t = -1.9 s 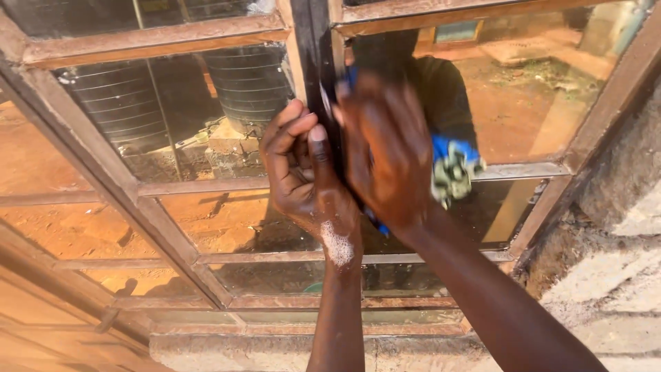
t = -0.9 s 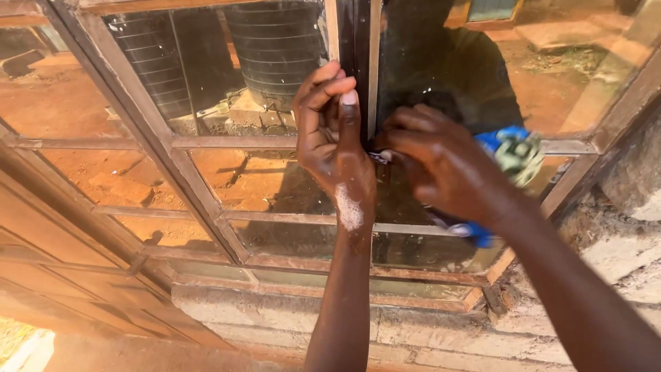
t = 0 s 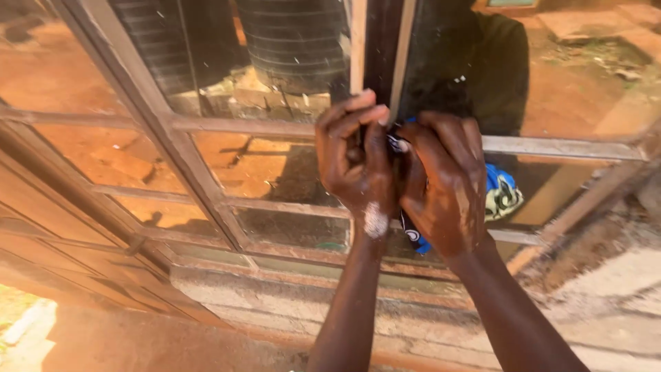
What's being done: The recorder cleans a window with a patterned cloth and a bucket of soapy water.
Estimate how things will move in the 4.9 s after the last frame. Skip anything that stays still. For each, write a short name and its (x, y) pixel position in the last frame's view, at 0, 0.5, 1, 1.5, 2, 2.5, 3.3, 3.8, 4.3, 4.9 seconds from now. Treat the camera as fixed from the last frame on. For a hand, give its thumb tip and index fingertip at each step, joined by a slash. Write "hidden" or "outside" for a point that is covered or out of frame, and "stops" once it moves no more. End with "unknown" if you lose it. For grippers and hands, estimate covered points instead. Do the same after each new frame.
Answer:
blue and black patterned cloth: (470, 191) (450, 204) (481, 206) (558, 211) (567, 226) (562, 210) outside outside (657, 164) outside
left hand: (379, 116)/(381, 113) (378, 124)/(378, 119) (379, 123)/(385, 119) (393, 116)/(402, 116) (391, 119)/(400, 116) (570, 228)/(562, 212) outside outside outside outside
right hand: (427, 157)/(419, 134) (421, 146)/(411, 132) (483, 160)/(469, 147) (607, 161)/(590, 148) (607, 172)/(602, 158) (615, 215)/(615, 181) outside outside outside outside

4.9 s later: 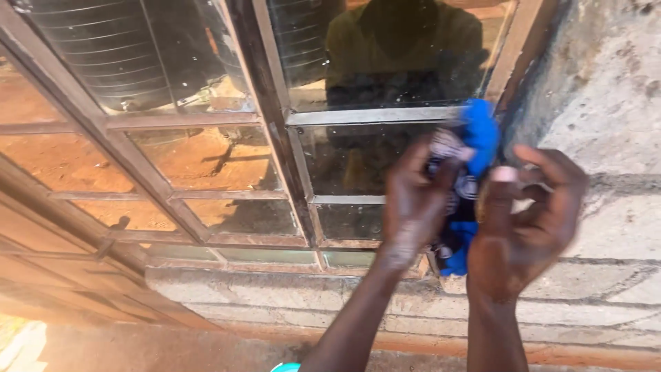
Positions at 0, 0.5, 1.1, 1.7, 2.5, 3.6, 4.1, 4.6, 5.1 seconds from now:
blue and black patterned cloth: (462, 181) (433, 183) (422, 136) (399, 155) (394, 173) (303, 162) (295, 173) (263, 179) (312, 188)
left hand: (466, 157)/(467, 137) (416, 158)/(412, 142) (339, 102)/(342, 82) (335, 101)/(343, 88) (260, 119)/(268, 103) (257, 128)/(262, 112) (237, 153)/(235, 139) (235, 152)/(222, 136) (235, 151)/(221, 141)
right hand: (511, 166)/(532, 151) (434, 171)/(446, 144) (435, 112)/(417, 89) (408, 128)/(395, 107) (405, 141)/(396, 106) (320, 151)/(305, 112) (305, 158)/(292, 125) (270, 154)/(246, 126) (334, 151)/(308, 124)

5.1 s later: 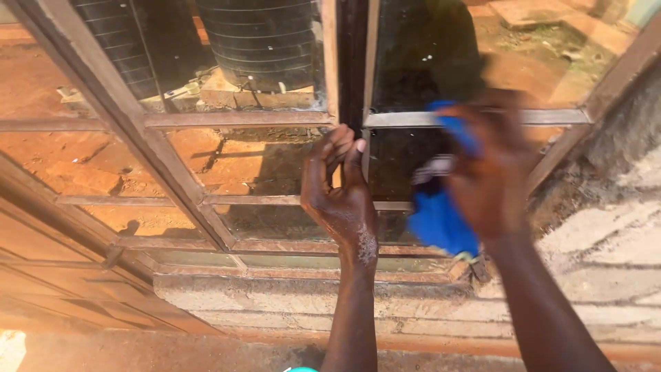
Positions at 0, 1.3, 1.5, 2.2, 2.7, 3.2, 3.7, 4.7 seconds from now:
blue and black patterned cloth: (444, 191) (487, 153) (491, 141) (496, 48) (489, 6) outside outside (625, 110)
left hand: (355, 143)/(342, 131) (434, 198)/(407, 183) (406, 148)/(386, 122) (447, 53)/outside (448, 20)/outside (653, 6)/outside (652, 16)/outside (625, 137)/outside
right hand: (476, 150)/(455, 116) (545, 135)/(582, 87) (531, 129)/(560, 108) (648, 64)/outside (590, 68)/(586, 72) outside/(640, 82) outside outside

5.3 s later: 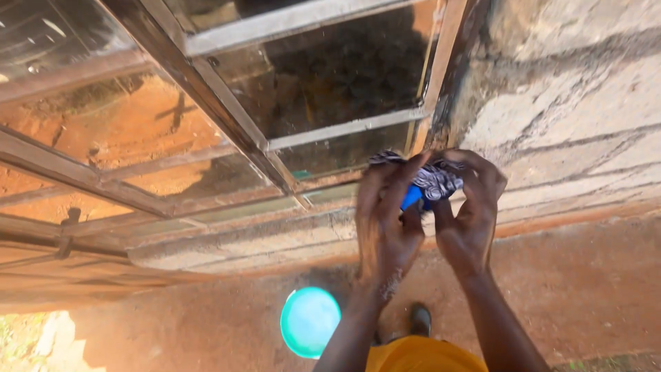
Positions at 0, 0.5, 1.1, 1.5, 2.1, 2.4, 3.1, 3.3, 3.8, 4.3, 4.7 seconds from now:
blue and black patterned cloth: (423, 183) (434, 193) (381, 94) (368, 87) (354, 65) (356, 113) (350, 139) (353, 135) (335, 147) (358, 146) (362, 155)
left hand: (405, 201)/(418, 158) (426, 221)/(423, 183) (324, 134)/(317, 115) (302, 130)/(299, 120) (293, 128)/(289, 122) (292, 129)/(288, 122) (290, 129)/(286, 121) (289, 131)/(285, 122) (277, 131)/(274, 123) (269, 133)/(267, 126) (274, 134)/(271, 131)
right hand: (437, 193)/(458, 159) (445, 185)/(461, 154) (405, 88)/(416, 53) (396, 86)/(402, 47) (388, 68)/(386, 29) (371, 117)/(383, 90) (369, 140)/(375, 113) (370, 138)/(377, 110) (348, 153)/(342, 122) (381, 141)/(382, 119) (386, 149)/(390, 125)

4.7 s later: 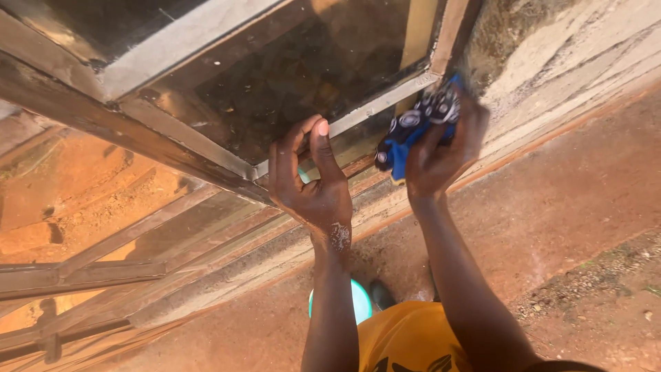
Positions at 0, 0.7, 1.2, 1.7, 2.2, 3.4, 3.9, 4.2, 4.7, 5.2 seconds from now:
blue and black patterned cloth: (418, 124) (404, 118) (395, 114) (333, 146) (300, 156) (281, 151) (283, 165) (286, 174) stops
left hand: (319, 123)/(313, 118) (329, 130)/(319, 109) (336, 153)/(341, 142) (303, 173)/(319, 158) (267, 165)/(254, 155) (254, 158)/(246, 148) (255, 163)/(248, 154) (261, 168)/(255, 158) (254, 171)/(256, 165) (257, 176)/(260, 167)
right hand: (449, 112)/(455, 80) (424, 107)/(429, 81) (416, 109)/(422, 83) (323, 144)/(315, 129) (298, 160)/(295, 141) (285, 153)/(276, 136) (289, 161)/(280, 144) (299, 166)/(285, 151) (285, 176)/(284, 157) (295, 170)/(282, 153)

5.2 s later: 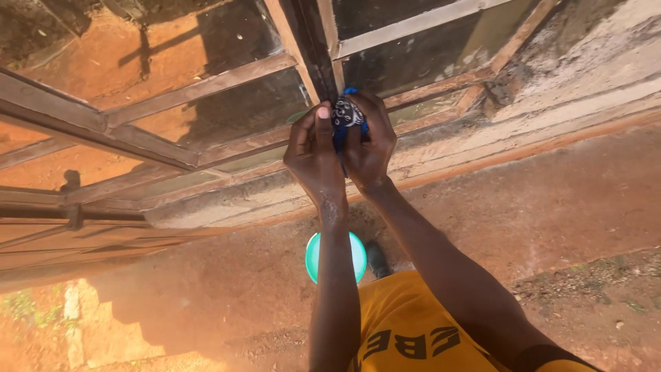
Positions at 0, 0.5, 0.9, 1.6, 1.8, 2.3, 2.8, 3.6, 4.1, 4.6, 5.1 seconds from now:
blue and black patterned cloth: (348, 117) (354, 124) (352, 125) (368, 156) (371, 173) (376, 94) (388, 82) (441, 78) (468, 67) (459, 64) (493, 73)
left hand: (321, 113)/(322, 107) (329, 116)/(326, 107) (326, 120)/(330, 116) (383, 157)/(346, 137) (372, 173)/(345, 166) (400, 87)/(388, 81) (444, 73)/(405, 69) (481, 84)/(451, 63) (503, 65)/(489, 43) (495, 53)/(481, 39) (520, 68)/(530, 61)
right hand: (357, 114)/(350, 93) (361, 121)/(355, 98) (362, 126)/(355, 108) (385, 146)/(371, 111) (431, 109)/(425, 91) (528, 59)/(517, 54) (509, 58)/(499, 55) (536, 27)/(526, 25) (637, 23)/(621, 21) outside/(652, 16) (656, 37)/(639, 34)

